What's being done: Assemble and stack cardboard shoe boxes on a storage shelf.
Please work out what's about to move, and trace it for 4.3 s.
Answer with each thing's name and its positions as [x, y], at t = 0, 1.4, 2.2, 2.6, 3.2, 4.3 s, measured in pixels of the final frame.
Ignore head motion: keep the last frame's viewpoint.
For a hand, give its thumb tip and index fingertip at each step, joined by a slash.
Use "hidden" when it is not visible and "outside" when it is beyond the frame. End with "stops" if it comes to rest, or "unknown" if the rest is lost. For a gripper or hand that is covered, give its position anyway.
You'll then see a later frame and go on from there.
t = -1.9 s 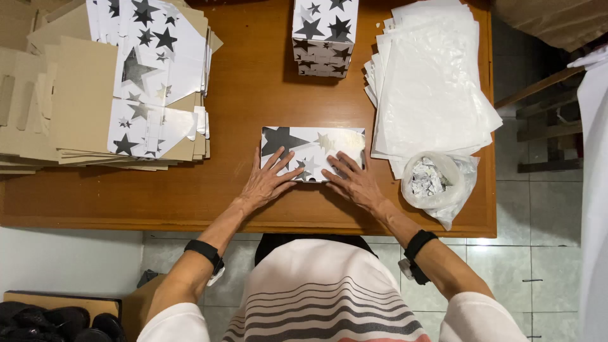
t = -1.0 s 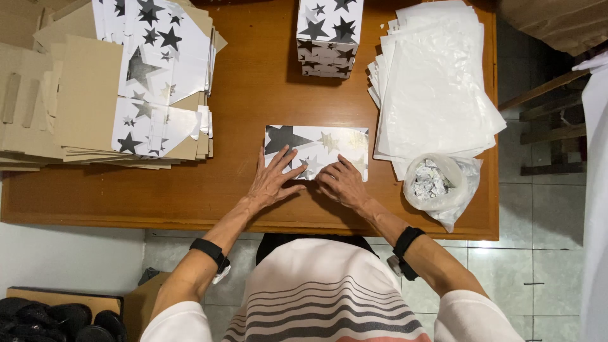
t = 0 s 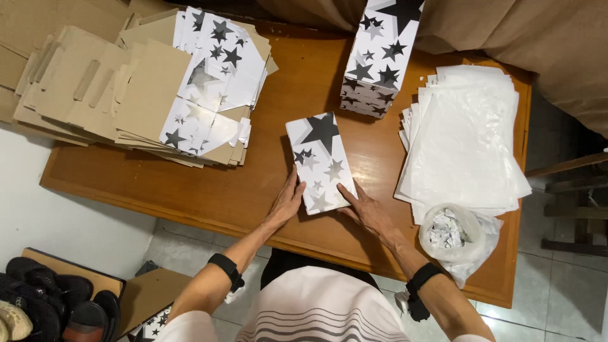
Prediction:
white shoe box with black stars: [320, 162] [149, 259] hidden hidden hidden hidden
left hand: [304, 183]/[294, 165] outside/[150, 341] unknown
right hand: [339, 212]/[339, 185] [234, 313]/[228, 305] unknown

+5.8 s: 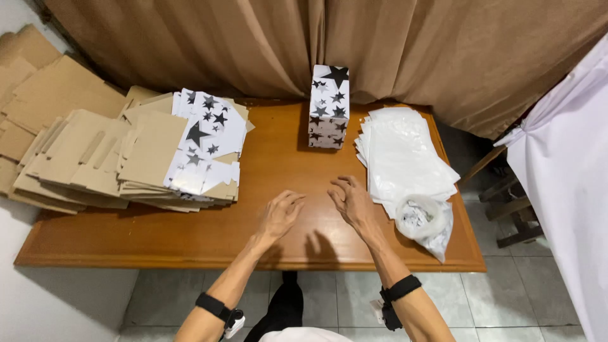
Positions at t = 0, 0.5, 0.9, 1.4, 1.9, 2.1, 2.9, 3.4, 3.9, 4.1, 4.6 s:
white shoe box with black stars: [330, 97] [330, 97] [327, 92] [315, 91] [258, 76] [189, 99] hidden hidden hidden hidden hidden
left hand: [302, 203]/[303, 196] [314, 151]/[311, 126] [318, 134]/[311, 109] [307, 128]/[304, 111] [268, 143]/[252, 127] [228, 180]/[195, 171] unknown
right hand: [328, 192]/[332, 183] [333, 146]/[344, 124] [334, 135]/[348, 110] [330, 126]/[333, 110] [294, 129]/[292, 109] [255, 161]/[247, 140] outside unknown

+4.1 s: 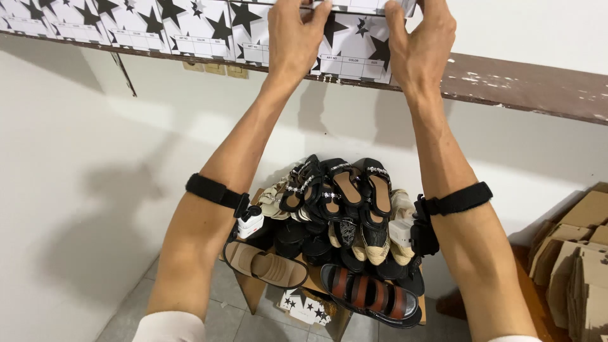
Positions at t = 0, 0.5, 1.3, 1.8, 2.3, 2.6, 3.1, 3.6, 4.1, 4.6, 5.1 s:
left hand: [329, 0]/[318, 7] [322, 26]/[321, 5] [434, 300]/[444, 286] outside outside outside outside outside outside outside outside
right hand: [392, 1]/outside [385, 11]/outside [448, 304]/[458, 285] outside outside outside outside outside outside outside outside

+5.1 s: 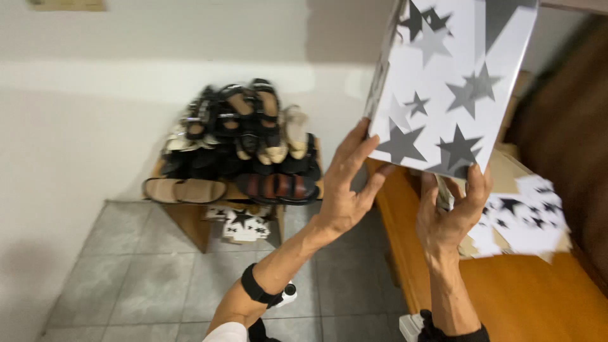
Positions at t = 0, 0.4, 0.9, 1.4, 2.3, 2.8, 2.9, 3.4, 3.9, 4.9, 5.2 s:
white shoe box with black stars: [447, 81] outside outside outside hidden hidden hidden hidden hidden hidden hidden
foldable star-patterned cardboard box: [513, 204] [513, 204] [513, 204] [513, 204] [513, 204] [513, 204] [513, 204] [513, 204] [513, 204] [487, 174] [494, 178]
left hand: [388, 173]/[377, 139] [210, 74]/[154, 20] outside outside outside [249, 72]/[238, 32] [275, 114]/[269, 79] [373, 233]/[390, 211] [453, 251]/[465, 233] [449, 197]/[465, 177] [451, 201]/[469, 174]
right hand: [433, 178]/[475, 164] [272, 71]/[289, 36] outside outside outside [253, 44]/[271, 5] [277, 87]/[294, 55] [421, 244]/[436, 235] [497, 273]/[509, 265] [515, 254]/[521, 255] [513, 253]/[518, 256]

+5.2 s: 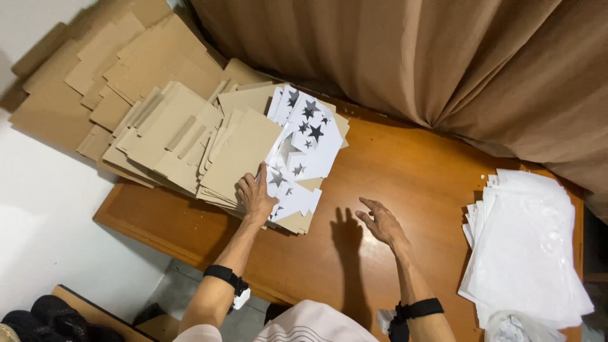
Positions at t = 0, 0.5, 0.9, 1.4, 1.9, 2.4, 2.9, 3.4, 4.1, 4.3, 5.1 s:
foldable star-patterned cardboard box: [280, 157] [290, 154] [323, 165] [418, 212] [389, 260] [376, 251] [392, 264] [395, 264] [394, 264] [395, 259] [393, 255]
left hand: [276, 203]/[262, 165] [282, 181]/[273, 170] [311, 167]/[315, 157] [339, 176]/[347, 157] [325, 210]/[321, 202] [315, 209]/[306, 200] [341, 238]/[329, 212] [338, 234]/[326, 209] [348, 239]/[343, 219] [347, 234]/[336, 208] [356, 240]/[338, 203]
right hand: [357, 213]/[361, 200] [359, 215]/[364, 201] [368, 224]/[370, 208] [431, 252]/[423, 230] [369, 268]/[368, 255] [362, 259]/[371, 252] [362, 260]/[369, 241] [405, 273]/[416, 242] [428, 264]/[461, 240] [435, 262]/[451, 247] [394, 274]/[402, 254]

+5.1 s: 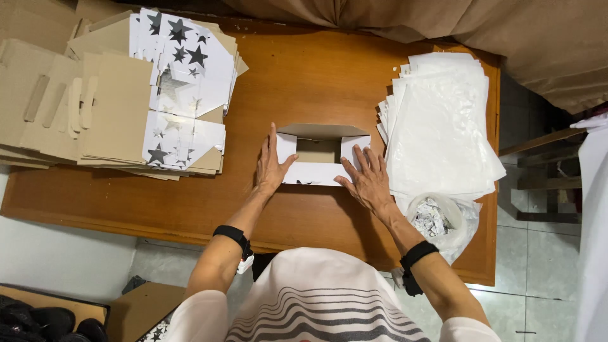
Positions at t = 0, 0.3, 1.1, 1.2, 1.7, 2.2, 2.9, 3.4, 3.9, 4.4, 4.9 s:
foldable star-patterned cardboard box: [320, 158] [322, 160] [321, 159] [322, 159] [323, 128] [316, 146] [298, 141] [304, 146] [290, 133] [310, 136] [320, 142]
white tissue paper sheet: [445, 130] [445, 130] [445, 130] [445, 130] [445, 130] [445, 130] [466, 112] [470, 120] [368, 124] [343, 137] [336, 135]
left hand: [298, 157]/[270, 124] [294, 154]/[279, 129] [299, 155]/[271, 124] [300, 152]/[269, 125] [246, 120]/[265, 123] [271, 149]/[267, 145] [253, 151]/[246, 150] [257, 153]/[249, 137] [264, 145]/[261, 129] [291, 144]/[293, 124] [295, 137]/[297, 125]
right hand: [337, 179]/[343, 159] [343, 175]/[348, 157] [347, 150]/[366, 136] [348, 149]/[368, 135] [402, 123]/[376, 127] [365, 148]/[368, 147] [401, 138]/[411, 128] [411, 138]/[415, 132] [331, 147]/[332, 137] [308, 165]/[313, 155] [314, 165]/[319, 157]

